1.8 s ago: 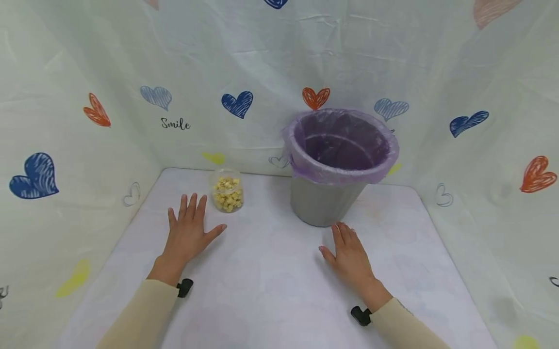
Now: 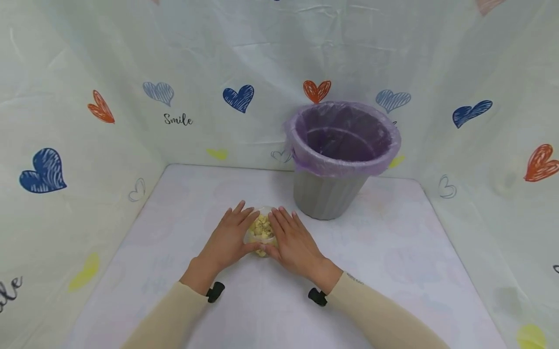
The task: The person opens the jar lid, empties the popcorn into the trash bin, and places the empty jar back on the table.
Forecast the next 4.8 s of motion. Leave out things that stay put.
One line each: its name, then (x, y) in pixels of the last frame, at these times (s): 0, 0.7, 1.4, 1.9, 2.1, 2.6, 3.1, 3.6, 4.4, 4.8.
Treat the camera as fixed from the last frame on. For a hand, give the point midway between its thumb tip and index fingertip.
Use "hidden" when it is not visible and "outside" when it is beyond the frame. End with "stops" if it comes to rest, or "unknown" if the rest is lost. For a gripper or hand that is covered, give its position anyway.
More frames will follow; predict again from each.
clear plastic jar: (263, 235) (286, 237) (285, 244) (283, 244) (282, 243) (282, 241) (282, 242) (279, 240) (273, 240) (274, 240)
clear round jar lid: (263, 222) (291, 231) (299, 244) (296, 243) (295, 242) (296, 240) (296, 241) (292, 239) (285, 237) (285, 238)
yellow popcorn: (263, 234) (288, 237) (285, 246) (283, 246) (282, 245) (282, 244) (282, 245) (279, 244) stops
left hand: (256, 231) (282, 240) (284, 245) (281, 247) (281, 245) (281, 244) (281, 243) (279, 242) (270, 241) (272, 241)
right hand: (263, 232) (295, 243) (294, 247) (291, 246) (290, 244) (291, 244) (290, 244) (286, 243) (283, 240) (281, 240)

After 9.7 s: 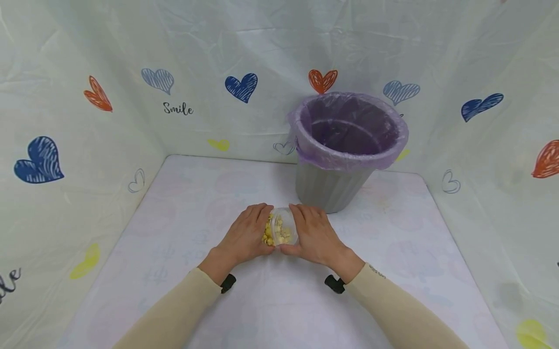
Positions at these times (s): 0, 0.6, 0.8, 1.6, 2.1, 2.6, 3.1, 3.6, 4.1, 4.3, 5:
clear plastic jar: (272, 229) (271, 227) (271, 226) (275, 224) (274, 223) (273, 223) (273, 223) (267, 212) (262, 159) (267, 135) (301, 101)
clear round jar lid: (285, 226) (283, 225) (285, 224) (312, 220) (347, 231) (357, 238) (358, 239) stops
yellow popcorn: (274, 233) (273, 232) (274, 231) (275, 229) (273, 228) (273, 228) (273, 227) (267, 218) (262, 167) (267, 144) (302, 114)
left hand: (270, 230) (269, 229) (269, 228) (266, 227) (265, 226) (265, 226) (265, 226) (258, 216) (253, 163) (257, 138) (296, 98)
right hand: (282, 228) (281, 228) (282, 226) (308, 222) (344, 231) (356, 239) (357, 241) (394, 186) (391, 130) (385, 132) unknown

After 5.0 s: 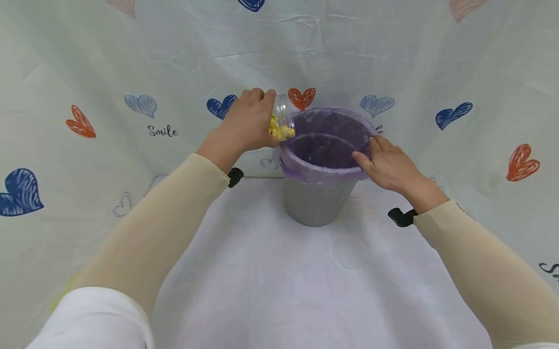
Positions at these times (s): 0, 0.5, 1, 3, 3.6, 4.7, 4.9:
clear plastic jar: (279, 118) (288, 119) (294, 120) (300, 125) stops
yellow popcorn: (280, 130) (295, 133) (291, 134) (296, 140) (300, 143) hidden hidden
left hand: (274, 116) (285, 116) (288, 117) (293, 115) stops

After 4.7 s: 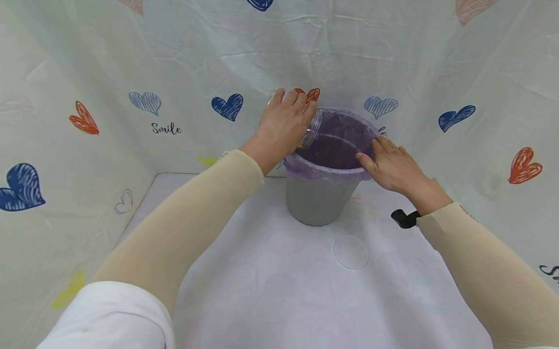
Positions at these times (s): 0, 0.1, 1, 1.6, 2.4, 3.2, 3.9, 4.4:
left hand: (302, 115) (302, 116) (306, 117) (309, 119) (309, 122) (312, 125) (314, 125) (309, 125)

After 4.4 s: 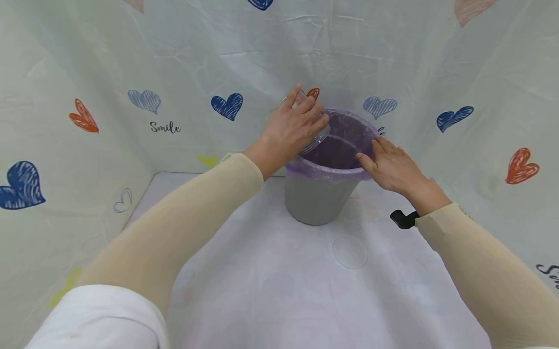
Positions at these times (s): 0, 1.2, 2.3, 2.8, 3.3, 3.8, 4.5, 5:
clear plastic jar: (312, 132) (258, 148) (257, 219) (258, 226) (257, 229) (259, 230) (261, 235) (263, 236)
clear round jar lid: (350, 251) (350, 251) (350, 251) (350, 251) (350, 251) (346, 249) (345, 249) (315, 234)
left hand: (308, 125) (248, 150) (250, 223) (251, 228) (250, 229) (252, 230) (253, 236) (255, 236)
right hand: (365, 146) (366, 145) (368, 140) (377, 145) (370, 190) (348, 241) (344, 250) (314, 236)

